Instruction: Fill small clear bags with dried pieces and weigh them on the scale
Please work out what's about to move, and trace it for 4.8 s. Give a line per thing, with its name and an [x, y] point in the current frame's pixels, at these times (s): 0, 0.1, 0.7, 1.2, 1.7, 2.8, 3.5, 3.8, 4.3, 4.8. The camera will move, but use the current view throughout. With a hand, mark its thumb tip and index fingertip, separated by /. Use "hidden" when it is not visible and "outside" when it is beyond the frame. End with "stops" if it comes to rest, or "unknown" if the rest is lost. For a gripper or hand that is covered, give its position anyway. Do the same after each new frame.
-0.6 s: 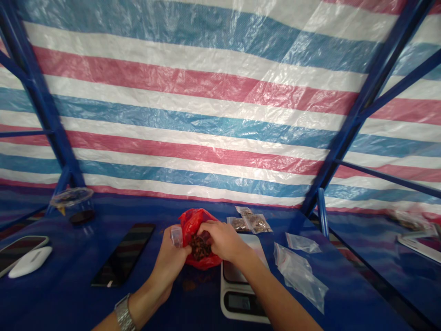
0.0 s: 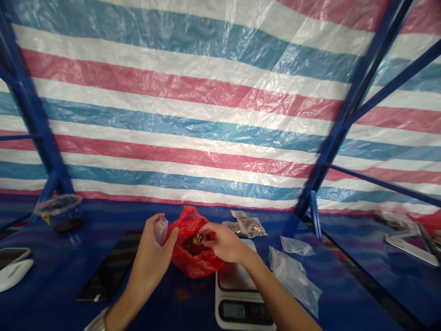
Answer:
red plastic bag of dried pieces: [195, 246] [195, 246] [195, 246] [195, 246] [195, 246] [187, 251] [182, 257] stops
small clear scoop cup: [201, 239] [202, 236] [209, 230] [194, 229] [199, 227] [198, 241] [193, 243] [191, 227] [177, 235] [196, 225]
small clear zip bag: [161, 231] [167, 229] [196, 238] [191, 234] [192, 237] [165, 243] [165, 237] [173, 241] stops
left hand: [178, 226]/[166, 215] [182, 227]/[170, 211] [195, 237]/[199, 223] [196, 234]/[196, 218] [207, 236]/[201, 210] [181, 247]/[168, 225] [180, 235]/[168, 218] [185, 237]/[185, 232] [183, 240]/[184, 230] [180, 240]/[179, 233]
right hand: [206, 245]/[198, 237] [206, 243]/[200, 235] [208, 237]/[199, 227] [205, 232]/[179, 225] [223, 234]/[188, 225] [206, 245]/[195, 237] [198, 247]/[190, 241] [193, 232]/[186, 223] [187, 235]/[166, 235] [203, 230]/[187, 229]

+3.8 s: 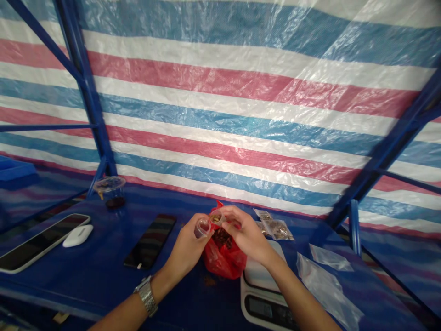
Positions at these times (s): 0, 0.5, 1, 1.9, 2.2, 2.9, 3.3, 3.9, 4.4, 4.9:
red plastic bag of dried pieces: [224, 246] [224, 246] [224, 246] [222, 237] [222, 235] [222, 242] stops
small clear scoop cup: [220, 219] [208, 225] [225, 218] [224, 233] [222, 235] [218, 231] [214, 221] [214, 217] [221, 236] [219, 241]
small clear zip bag: [202, 229] [201, 230] [199, 229] [194, 228] [195, 226] [197, 224] [204, 229] [201, 229] [196, 229] [193, 248]
left hand: [214, 228]/[213, 223] [211, 230]/[211, 221] [208, 229]/[207, 223] [204, 226]/[202, 222] [206, 223]/[204, 220] [207, 224]/[205, 219] [213, 228]/[212, 222] [209, 227]/[207, 222] [201, 231]/[199, 225] [206, 245]/[199, 235]
right hand: [222, 224]/[215, 215] [217, 226]/[198, 223] [231, 223]/[216, 221] [231, 239]/[223, 228] [231, 241]/[217, 232] [224, 238]/[213, 230] [221, 225]/[210, 216] [221, 221]/[209, 213] [232, 241]/[218, 236] [230, 246]/[214, 242]

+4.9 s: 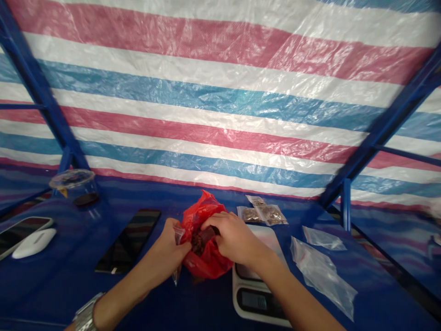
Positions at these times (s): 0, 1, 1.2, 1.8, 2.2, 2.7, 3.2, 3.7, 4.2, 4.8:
small clear scoop cup: [207, 234] [205, 224] [206, 211] [189, 217] [190, 216] [196, 212] [211, 227] stops
small clear zip bag: [178, 245] [174, 224] [176, 222] [180, 226] [184, 226] [183, 225] [190, 227] [256, 226] [265, 221] [253, 236]
left hand: [192, 240]/[184, 230] [192, 221]/[182, 213] [193, 220]/[185, 207] [196, 223]/[192, 218] [198, 223]/[195, 217] [200, 221]/[192, 213] [194, 182]/[196, 191] [262, 182]/[271, 196] [264, 201]/[261, 202] [257, 222]/[254, 227]
right hand: [219, 239]/[202, 236] [214, 228]/[202, 224] [211, 216]/[202, 207] [195, 221]/[181, 214] [198, 218]/[183, 213] [203, 216]/[194, 206] [222, 215]/[214, 208] [266, 230]/[256, 226] [272, 221]/[260, 214] [262, 220]/[256, 224]

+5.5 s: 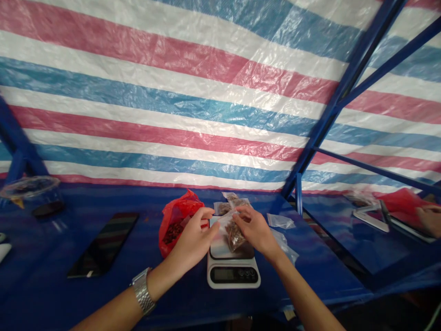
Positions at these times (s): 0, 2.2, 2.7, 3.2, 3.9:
small clear zip bag: [232, 231] [230, 203] [238, 205] stops
small clear zip bag: [287, 251] [287, 251] [287, 251] [272, 251] [205, 273]
right hand: [231, 213]/[230, 212] [233, 202]/[226, 194] [262, 209]/[256, 206] [273, 233]/[266, 236] [221, 260]/[219, 269]

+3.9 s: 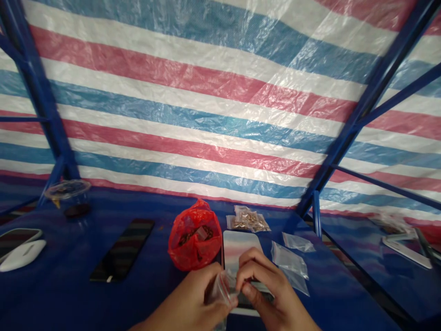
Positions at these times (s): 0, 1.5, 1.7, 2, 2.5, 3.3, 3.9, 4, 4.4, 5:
small clear scoop cup: [202, 234] [200, 232] [197, 234] [196, 235] [201, 232] [231, 206] [215, 224] [214, 222] [212, 221] [200, 233]
small clear zip bag: [224, 292] [169, 229] [169, 230] [172, 228] [176, 222] [213, 217] [220, 232] [218, 231] [214, 231] [196, 250]
left hand: [238, 303]/[227, 304] [181, 238]/[179, 227] [182, 238]/[180, 226] [182, 239]/[181, 226] [187, 226]/[179, 220] [222, 214]/[212, 209] [221, 227]/[220, 222] [221, 227]/[220, 222] [222, 227]/[219, 223] [193, 245]/[194, 245]
right hand: [242, 280]/[241, 289] [204, 241]/[201, 230] [206, 240]/[198, 231] [202, 243]/[197, 236] [210, 237]/[203, 229] [232, 213]/[229, 203] [227, 230]/[210, 217] [226, 235]/[205, 222] [216, 224]/[209, 212] [208, 240]/[200, 232]

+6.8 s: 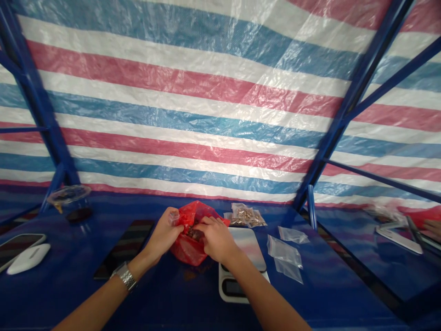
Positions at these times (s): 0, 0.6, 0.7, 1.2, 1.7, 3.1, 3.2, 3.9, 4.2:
small clear scoop cup: [198, 234] [204, 224] [211, 217] [209, 215] [203, 217] [194, 233] [192, 233] [196, 218] [182, 227]
small clear zip bag: [174, 218] [170, 212] [179, 214] [204, 221] [201, 224] [167, 235] [167, 236] [178, 228] [180, 231]
left hand: [183, 227]/[181, 216] [181, 210]/[174, 201] [187, 213]/[183, 205] [209, 224]/[209, 216] [213, 224]/[208, 213] [180, 231]/[173, 226] [179, 231]/[173, 228] [185, 228]/[181, 220] [188, 228]/[186, 222]
right hand: [206, 240]/[193, 232] [208, 229]/[202, 221] [212, 223]/[205, 216] [217, 220]/[204, 209] [209, 219]/[198, 209] [202, 239]/[189, 234] [199, 239]/[188, 234] [196, 227]/[191, 217] [194, 230]/[173, 223]

